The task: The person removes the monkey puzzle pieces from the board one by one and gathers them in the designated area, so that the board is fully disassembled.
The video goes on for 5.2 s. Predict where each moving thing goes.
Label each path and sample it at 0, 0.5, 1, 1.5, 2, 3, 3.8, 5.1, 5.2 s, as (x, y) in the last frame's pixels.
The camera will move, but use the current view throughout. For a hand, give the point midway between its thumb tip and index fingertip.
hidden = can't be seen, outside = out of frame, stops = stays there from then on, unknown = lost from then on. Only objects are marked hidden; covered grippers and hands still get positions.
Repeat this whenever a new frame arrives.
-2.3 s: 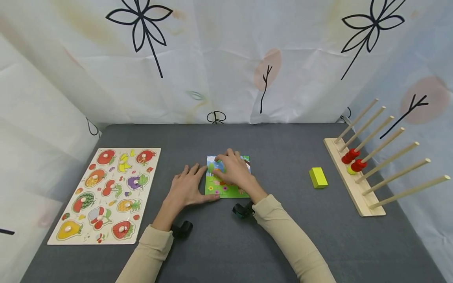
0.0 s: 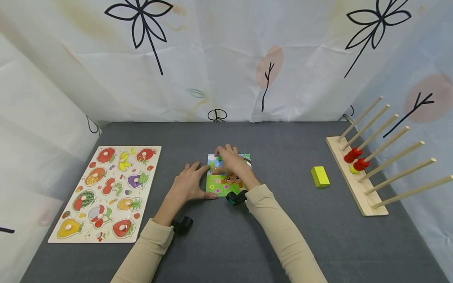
jigsaw piece with sky and treetop: (216, 163) (217, 163) (216, 161) (218, 161) (233, 152) (252, 146) stops
right hand: (212, 165) (210, 165) (213, 165) (214, 162) (230, 152) (251, 147) (251, 150) (224, 156) (222, 157)

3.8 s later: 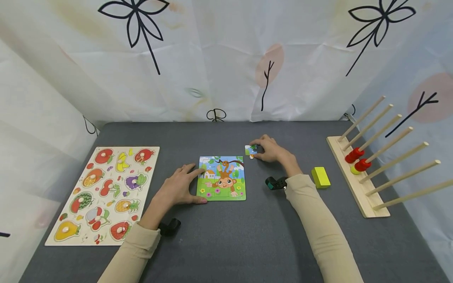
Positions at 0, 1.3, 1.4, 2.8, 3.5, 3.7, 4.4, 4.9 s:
right hand: (251, 151) (223, 157) (221, 158) (212, 169) (212, 165) (212, 166) (215, 165) (216, 164)

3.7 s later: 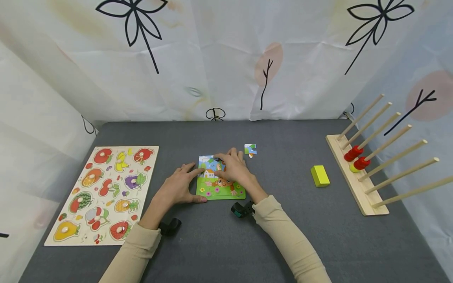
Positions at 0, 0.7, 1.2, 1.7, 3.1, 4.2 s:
jigsaw piece with monkey legs: (220, 164) (220, 165) (220, 165) (223, 162) (263, 148) (267, 148)
right hand: (212, 165) (214, 164) (216, 164) (216, 161) (262, 148) (262, 148)

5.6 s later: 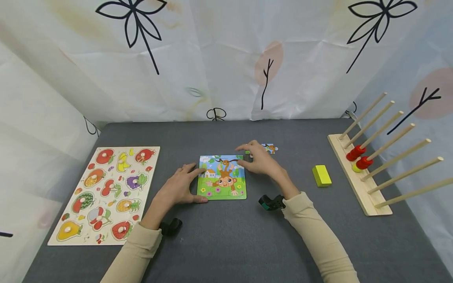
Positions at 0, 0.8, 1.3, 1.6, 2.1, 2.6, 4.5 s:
right hand: (236, 158) (226, 173) (227, 171) (227, 171) (227, 171) (226, 166) (230, 164)

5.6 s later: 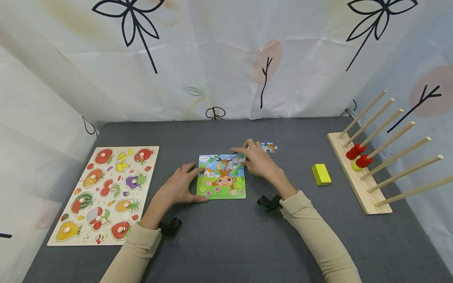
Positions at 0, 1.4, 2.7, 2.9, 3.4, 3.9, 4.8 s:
jigsaw piece with branch and leaves: (239, 157) (286, 147) stops
right hand: (235, 156) (286, 145) (281, 145) (278, 144) (259, 147) (234, 155) (205, 176)

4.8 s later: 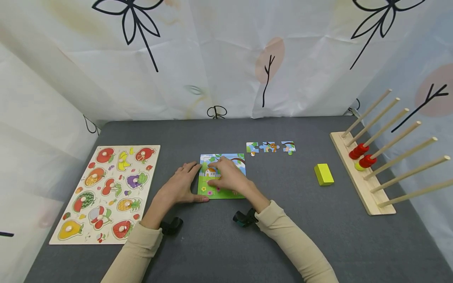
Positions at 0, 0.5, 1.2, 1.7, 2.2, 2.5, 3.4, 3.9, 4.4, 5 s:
jigsaw piece with house: (210, 175) (210, 175) (210, 175) (210, 174) (210, 175) (210, 174) (211, 174) (215, 169) (242, 164) (255, 163)
right hand: (206, 176) (205, 178) (205, 179) (205, 178) (204, 178) (204, 178) (206, 176) (212, 170) (239, 164) (251, 163)

